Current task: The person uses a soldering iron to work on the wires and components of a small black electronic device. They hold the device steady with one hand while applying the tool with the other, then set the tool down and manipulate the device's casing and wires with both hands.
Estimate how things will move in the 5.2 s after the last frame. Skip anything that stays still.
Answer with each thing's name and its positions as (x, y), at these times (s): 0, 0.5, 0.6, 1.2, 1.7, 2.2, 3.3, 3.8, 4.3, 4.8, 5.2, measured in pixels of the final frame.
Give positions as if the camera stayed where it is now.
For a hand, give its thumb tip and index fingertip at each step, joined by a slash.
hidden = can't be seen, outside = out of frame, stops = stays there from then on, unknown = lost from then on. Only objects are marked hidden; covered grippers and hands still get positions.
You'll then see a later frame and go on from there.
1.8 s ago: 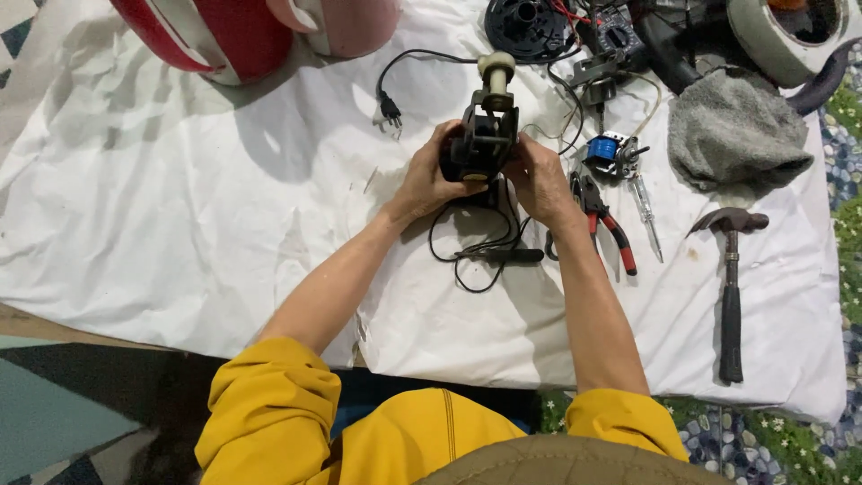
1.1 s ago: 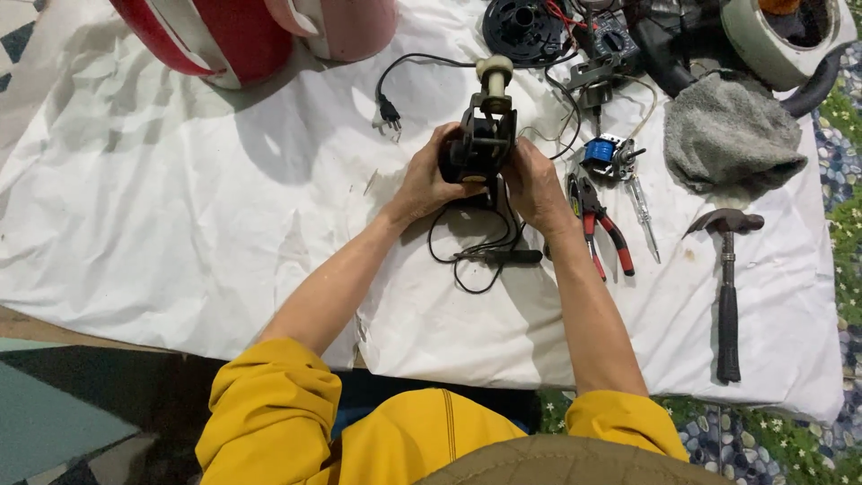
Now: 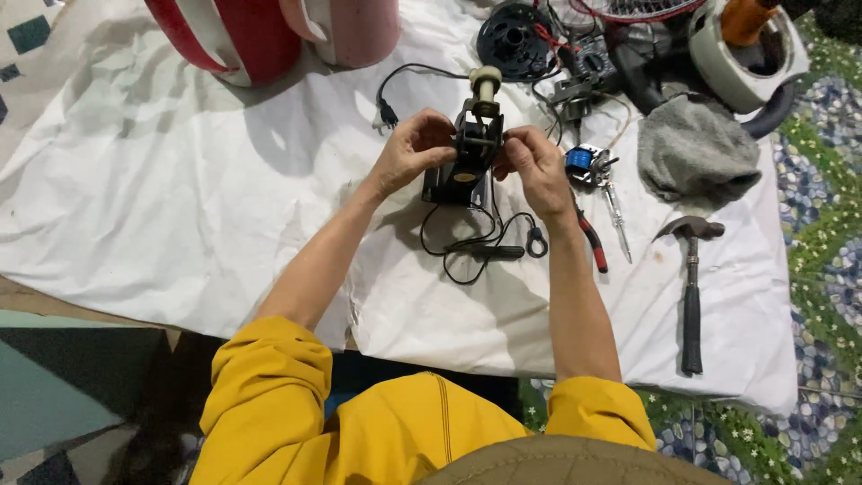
left hand: (457, 154)/(453, 129) (462, 161)/(456, 143) (459, 152)/(457, 145) (452, 122)/(453, 126) (443, 108)/(452, 106) (448, 116)/(454, 132) (455, 165)/(459, 135) (456, 175)/(458, 137) (458, 161)/(457, 141) (456, 137)/(450, 149) (457, 146)/(454, 141)
right hand: (509, 139)/(499, 140) (494, 107)/(492, 92) (493, 108)/(492, 90) (488, 111)/(488, 91) (485, 113)/(487, 91) (483, 113)/(488, 90) (484, 113)/(490, 87) (501, 165)/(504, 159) (495, 166)/(496, 159) stops

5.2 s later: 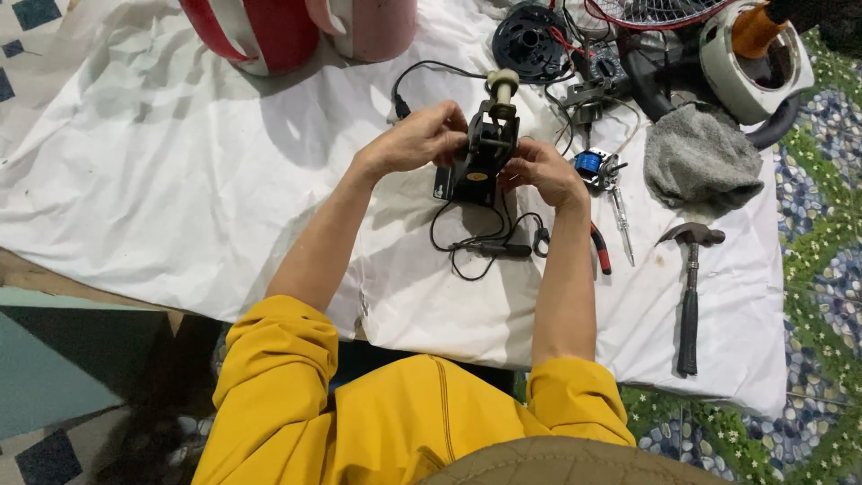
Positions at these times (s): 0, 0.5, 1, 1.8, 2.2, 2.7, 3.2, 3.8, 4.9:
left hand: (466, 139)/(463, 135) (464, 131)/(459, 138) (469, 147)/(462, 120) (469, 160)/(463, 122) (473, 142)/(463, 136) (475, 158)/(462, 129) (468, 176)/(464, 130) (459, 172)/(465, 137) (458, 168)/(465, 139)

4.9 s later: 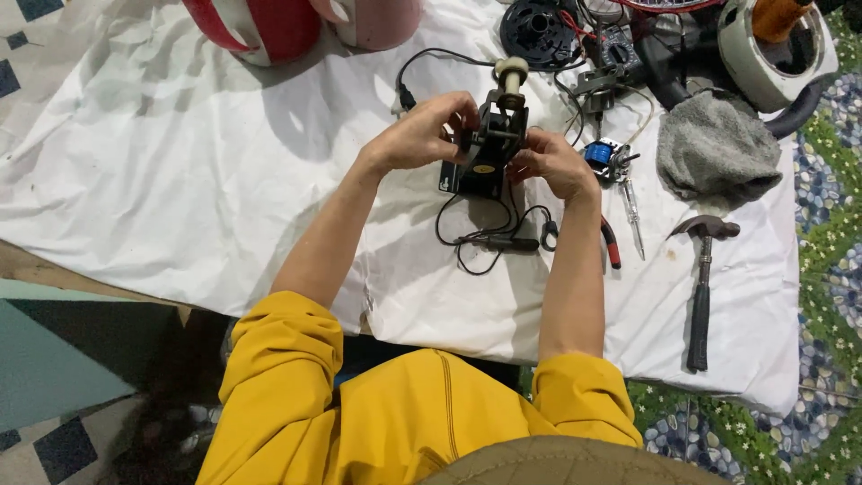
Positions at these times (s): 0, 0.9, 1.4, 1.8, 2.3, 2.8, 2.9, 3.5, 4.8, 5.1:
left hand: (464, 159)/(472, 130) (470, 160)/(468, 121) (474, 131)/(467, 128) (470, 144)/(463, 130) (461, 156)/(464, 128) (465, 160)/(470, 130) (469, 142)/(467, 128) (460, 154)/(462, 122) (465, 164)/(470, 127) (463, 167)/(462, 129)

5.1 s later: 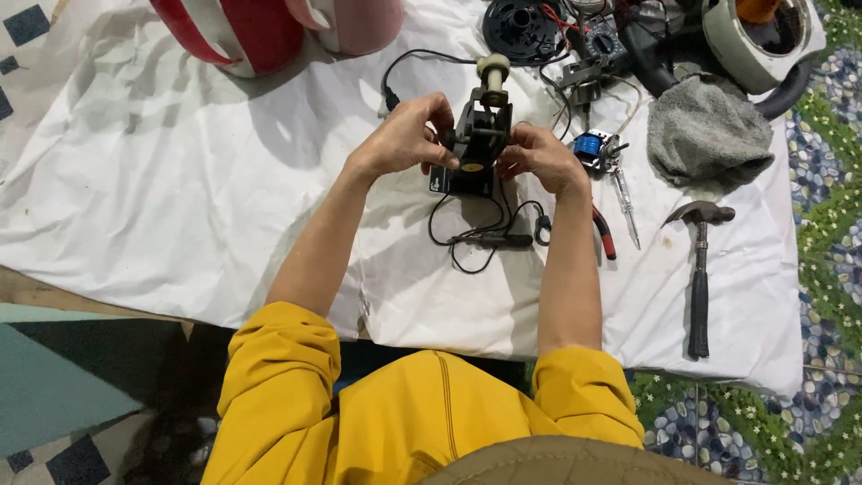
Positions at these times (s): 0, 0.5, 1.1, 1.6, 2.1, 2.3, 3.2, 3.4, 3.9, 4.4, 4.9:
left hand: (453, 166)/(450, 128) (453, 151)/(456, 116) (454, 143)/(455, 124) (455, 151)/(453, 129) (449, 141)/(443, 134) (450, 113)/(440, 127) (452, 126)/(443, 117) (454, 130)/(443, 150) (454, 157)/(447, 138) (453, 162)/(451, 131) (454, 164)/(453, 133)

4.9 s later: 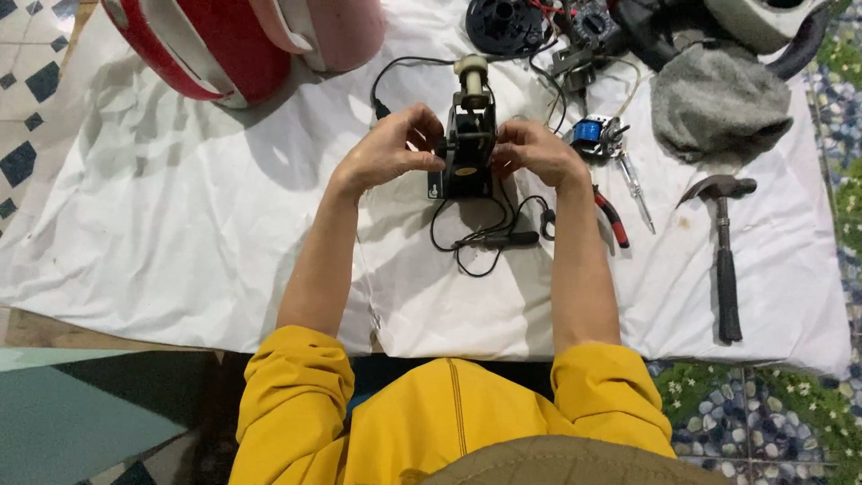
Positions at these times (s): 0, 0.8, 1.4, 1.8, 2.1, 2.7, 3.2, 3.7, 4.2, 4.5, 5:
left hand: (444, 167)/(441, 136) (446, 130)/(440, 166) (449, 156)/(447, 146) (449, 141)/(442, 165) (445, 134)/(439, 141) (449, 148)/(441, 159) (451, 140)/(442, 155) (446, 138)/(439, 156) (450, 165)/(443, 130) (450, 152)/(445, 137) (447, 160)/(443, 142)
right hand: (487, 152)/(492, 149) (490, 152)/(492, 150) (489, 152)/(490, 151) (489, 151)/(491, 150) (488, 152)/(493, 150) (491, 148)/(491, 151) (497, 141)/(498, 147) (506, 116)/(502, 125) (500, 126)/(498, 139) stops

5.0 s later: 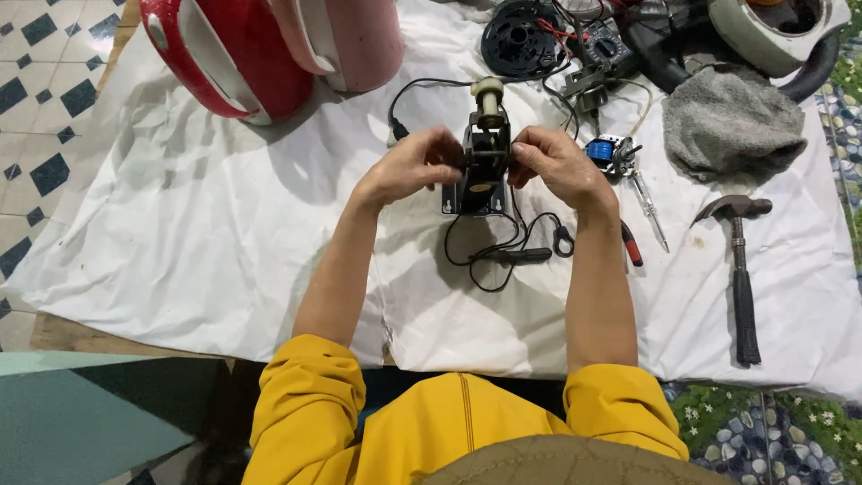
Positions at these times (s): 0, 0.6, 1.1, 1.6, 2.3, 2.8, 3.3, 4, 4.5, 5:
left hand: (462, 178)/(457, 161) (465, 174)/(451, 140) (463, 157)/(453, 168) (465, 164)/(454, 178) (464, 174)/(459, 162) (468, 171)/(461, 164) (459, 173)/(462, 163) (468, 154)/(463, 147) stops

